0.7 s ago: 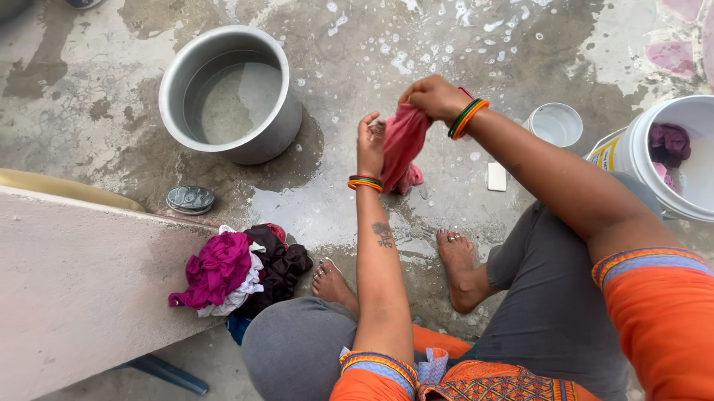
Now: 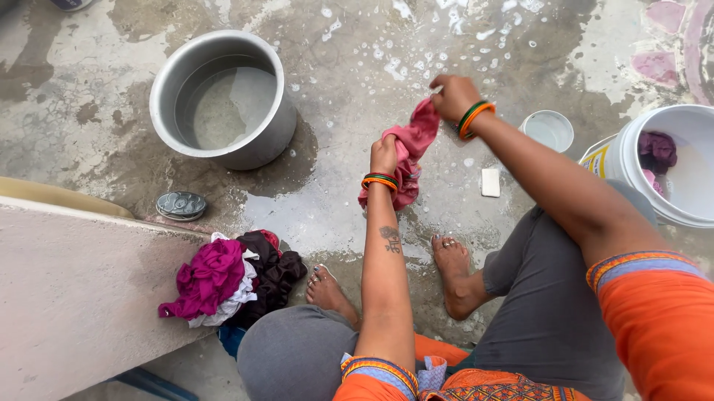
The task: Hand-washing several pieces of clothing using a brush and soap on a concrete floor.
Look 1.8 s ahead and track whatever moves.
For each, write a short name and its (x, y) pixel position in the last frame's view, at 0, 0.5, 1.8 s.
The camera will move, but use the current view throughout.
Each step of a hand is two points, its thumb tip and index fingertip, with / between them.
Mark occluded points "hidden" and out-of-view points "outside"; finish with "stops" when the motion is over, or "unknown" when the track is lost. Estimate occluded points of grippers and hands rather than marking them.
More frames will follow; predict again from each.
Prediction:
pink cloth: (408, 150) (401, 145) (403, 135)
left hand: (390, 132)/(398, 145) (447, 132)/(436, 141) (457, 119)/(457, 109)
right hand: (433, 95)/(434, 86) (407, 140)/(402, 150) (381, 157)/(381, 161)

